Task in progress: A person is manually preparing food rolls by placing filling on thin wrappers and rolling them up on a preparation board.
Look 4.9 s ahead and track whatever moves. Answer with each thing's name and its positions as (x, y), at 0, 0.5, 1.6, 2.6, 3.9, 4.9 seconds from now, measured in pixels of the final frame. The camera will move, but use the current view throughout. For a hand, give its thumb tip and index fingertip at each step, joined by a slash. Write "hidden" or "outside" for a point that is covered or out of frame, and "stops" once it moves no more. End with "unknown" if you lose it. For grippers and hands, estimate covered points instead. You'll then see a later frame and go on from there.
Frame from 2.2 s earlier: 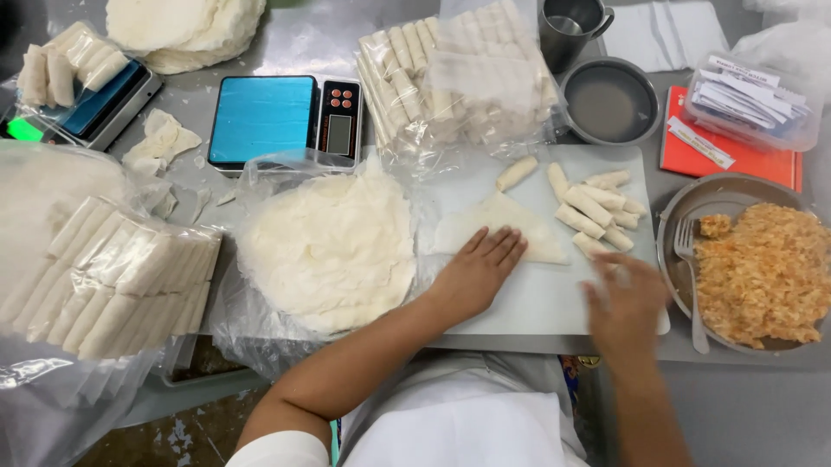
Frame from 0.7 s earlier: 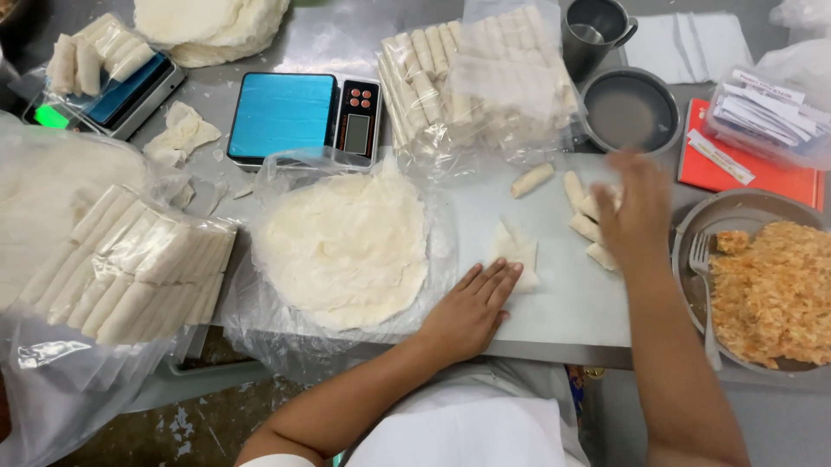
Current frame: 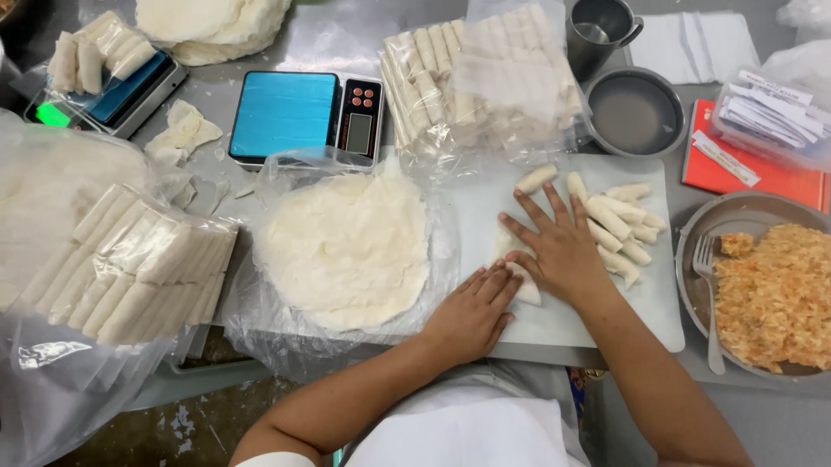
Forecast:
spring roll wrapper / roll: (519, 275) (517, 256) (522, 242) (557, 221) (560, 202) (560, 202)
spring roll wrapper / roll: hidden hidden hidden hidden (485, 280) (509, 248)
left hand: (514, 316)/(521, 277) (492, 264)/(504, 245) (495, 253)/(508, 231) (396, 249)/(401, 246) (422, 243)/(417, 196) (502, 306)/(525, 288)
right hand: (503, 258)/(501, 217) (528, 268)/(529, 261) (524, 255)/(528, 231) (532, 241)/(547, 217) (500, 263)/(492, 270) (590, 249)/(564, 233)

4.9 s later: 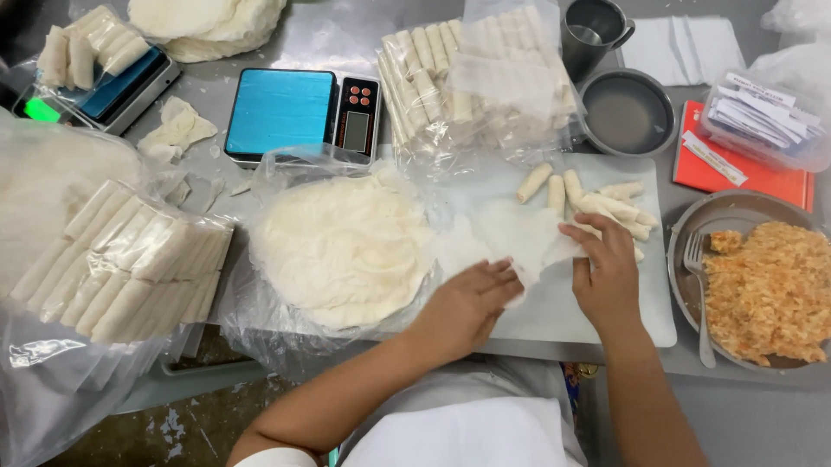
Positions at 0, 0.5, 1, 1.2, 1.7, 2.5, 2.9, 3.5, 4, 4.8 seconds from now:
metal fork: (701, 285) (700, 285) (760, 273) (712, 289) (670, 292) (548, 263) (545, 267) (716, 307) (712, 299) (712, 299)
spring roll wrapper / roll: (509, 244) (519, 254) (519, 254) (519, 254) (519, 254) (519, 254) (519, 254) (516, 257) (526, 243) (527, 249)
portion of orange filling: (726, 241) (726, 241) (726, 241) (696, 244) (644, 253) (502, 266) (504, 266) (505, 267) hidden hidden
left hand: (501, 301)/(523, 284) (519, 309)/(531, 282) (510, 307)/(525, 294) (504, 303)/(521, 293) (491, 288)/(490, 247) (495, 306)/(475, 242) (492, 305)/(488, 259) (497, 286)/(493, 292) (499, 223)/(502, 223) (492, 257)/(507, 246)
right hand: (586, 246)/(561, 230) (718, 331)/(720, 338) (728, 319)/(762, 283) (705, 325)/(704, 299) (680, 318)/(673, 304) (579, 273)/(567, 269) (574, 287)/(569, 302) (736, 347)/(729, 319) (568, 243)/(545, 225) (544, 255)/(552, 250)

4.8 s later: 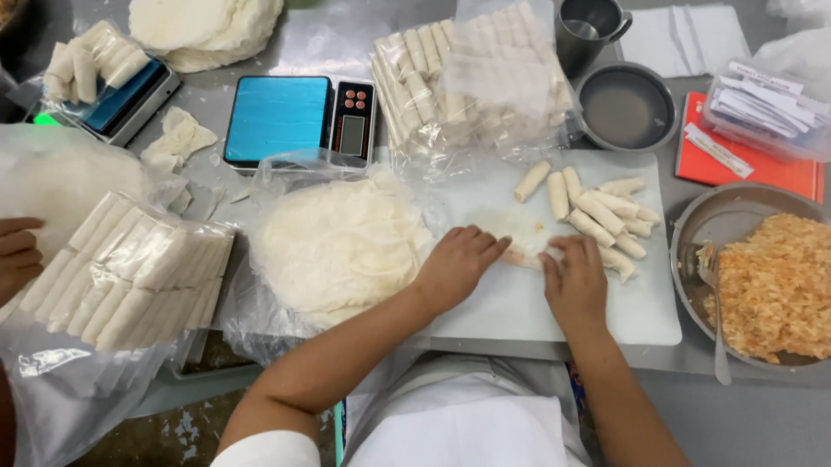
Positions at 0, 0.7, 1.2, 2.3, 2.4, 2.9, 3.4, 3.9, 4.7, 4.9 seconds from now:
spring roll wrapper / roll: (522, 249) (498, 252) (502, 257) (501, 251) (504, 253) (503, 243) (507, 247) (559, 234) (591, 225) (591, 225)
spring roll wrapper / roll: hidden hidden hidden hidden hidden hidden hidden hidden (463, 281) (521, 240)
left hand: (490, 257)/(505, 246) (468, 281)/(481, 264) (489, 303)/(504, 270) (479, 274)/(498, 261) (481, 257)/(495, 256) (483, 240)/(492, 236) (478, 252)/(493, 238) (417, 283)/(411, 258) (452, 234)/(458, 238) (482, 243)/(507, 233)
right hand: (542, 254)/(551, 249) (509, 288)/(498, 277) (585, 156)/(609, 127) (511, 281)/(510, 270) (513, 261)/(517, 259) (516, 245)/(513, 240) (521, 254)/(513, 243) (557, 248)/(567, 232) (497, 308)/(492, 280) (564, 242)/(561, 255)

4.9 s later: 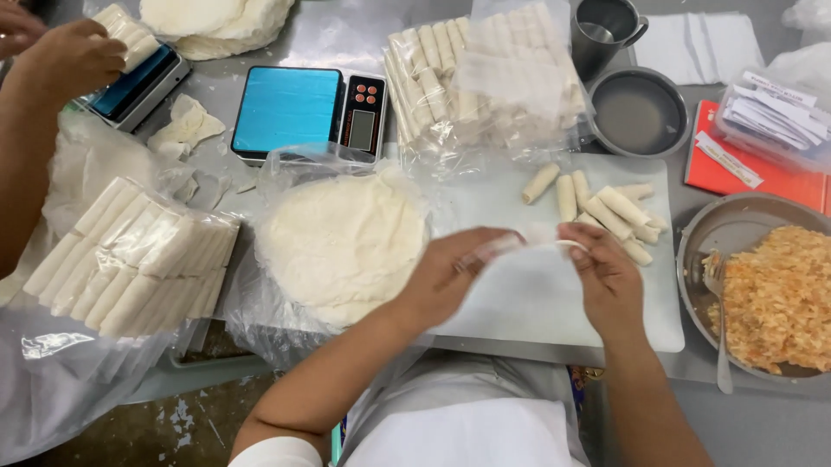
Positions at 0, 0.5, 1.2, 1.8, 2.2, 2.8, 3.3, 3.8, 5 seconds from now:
metal fork: (721, 307) (721, 307) (723, 302) (761, 374) (766, 378) (752, 363) (751, 364) (571, 303) (718, 316)
spring roll wrapper / roll: (530, 244) (535, 285) (523, 278) stops
portion of orange filling: hidden hidden hidden hidden hidden (723, 330) (716, 333) (528, 295) hidden
left hand: (493, 247)/(518, 238) (503, 300)/(520, 268) (503, 304)/(515, 292) (528, 328)/(544, 306) (527, 328)/(541, 307) (527, 325)/(542, 306) (527, 325)/(541, 308) (497, 331)/(510, 327) (524, 317)/(532, 311)
right hand: (573, 248)/(570, 261) (588, 276)/(607, 246) (705, 306)/(721, 314) (785, 424)/(779, 387) (789, 418)/(780, 391) (764, 415)/(756, 385) (769, 420)/(759, 377) (607, 323)/(585, 309) (526, 292)/(526, 253)

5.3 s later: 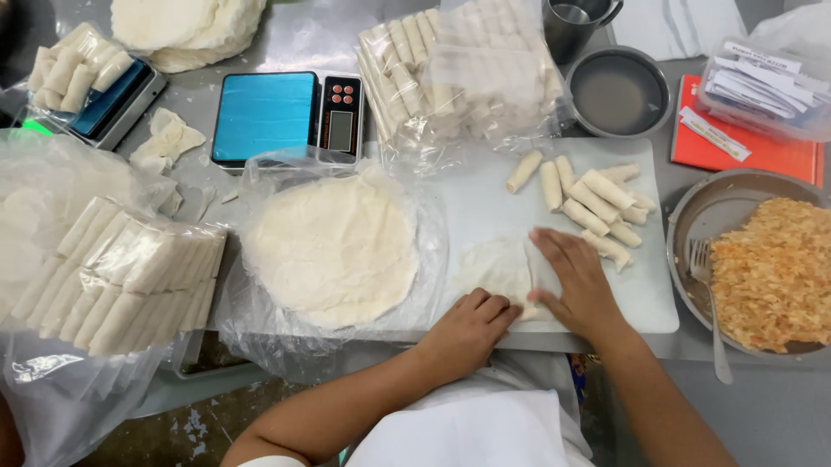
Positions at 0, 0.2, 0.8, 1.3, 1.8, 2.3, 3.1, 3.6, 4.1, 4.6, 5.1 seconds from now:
spring roll wrapper / roll: (506, 279) (510, 281) (497, 274) (504, 274) (504, 273) (507, 272) (505, 269) (507, 260) (510, 248) (601, 273) (633, 274)
left hand: (507, 327)/(517, 309) (500, 304)/(508, 300) (467, 300)/(474, 287) (507, 339)/(516, 298) (506, 332)/(513, 294) (507, 337)/(506, 286) (487, 279)/(503, 273) (483, 260)/(497, 256) (480, 254)/(496, 244) (383, 255)/(390, 251) (385, 251)/(389, 245)
right hand: (524, 299)/(528, 235) (524, 305)/(544, 298) (516, 310)/(507, 298) (573, 210)/(568, 203) (517, 283)/(494, 238) (530, 314)/(530, 263) (516, 283)/(511, 274) (519, 265)/(520, 260) (515, 258)/(517, 244) (586, 283)/(603, 260) (548, 268)/(551, 263)

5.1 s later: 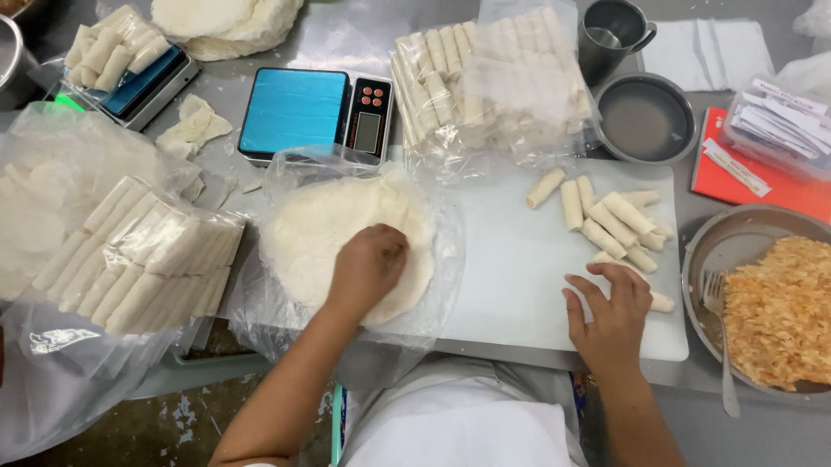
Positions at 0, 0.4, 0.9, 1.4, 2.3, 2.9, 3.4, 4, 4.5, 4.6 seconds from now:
metal fork: (721, 324) (721, 324) (721, 324) (721, 324) (763, 361) (659, 328) (561, 328) (729, 306) stops
spring roll wrapper / roll: (400, 253) (433, 276) (550, 268) (537, 299) (537, 299) (537, 299) (532, 291) (541, 266) (537, 283) (534, 281)
portion of orange filling: hidden hidden hidden hidden (738, 340) (633, 296) (522, 298) hidden hidden hidden
left hand: (404, 254)/(409, 248) (410, 243)/(422, 246) (489, 262)/(508, 266) (475, 280)/(500, 265) (515, 317)/(523, 307) (512, 316)/(526, 310) (509, 343)/(502, 344) (511, 292)/(548, 268) (516, 319)/(542, 303) (513, 320)/(539, 304)
right hand: (566, 286)/(570, 281) (535, 303)/(546, 238) (586, 324)/(568, 310) (579, 316)/(592, 312) (777, 428)/(773, 373) (675, 368)/(673, 338) (593, 350)/(570, 329) (689, 340)/(692, 338) (579, 323)/(575, 302) (549, 321)/(555, 306)

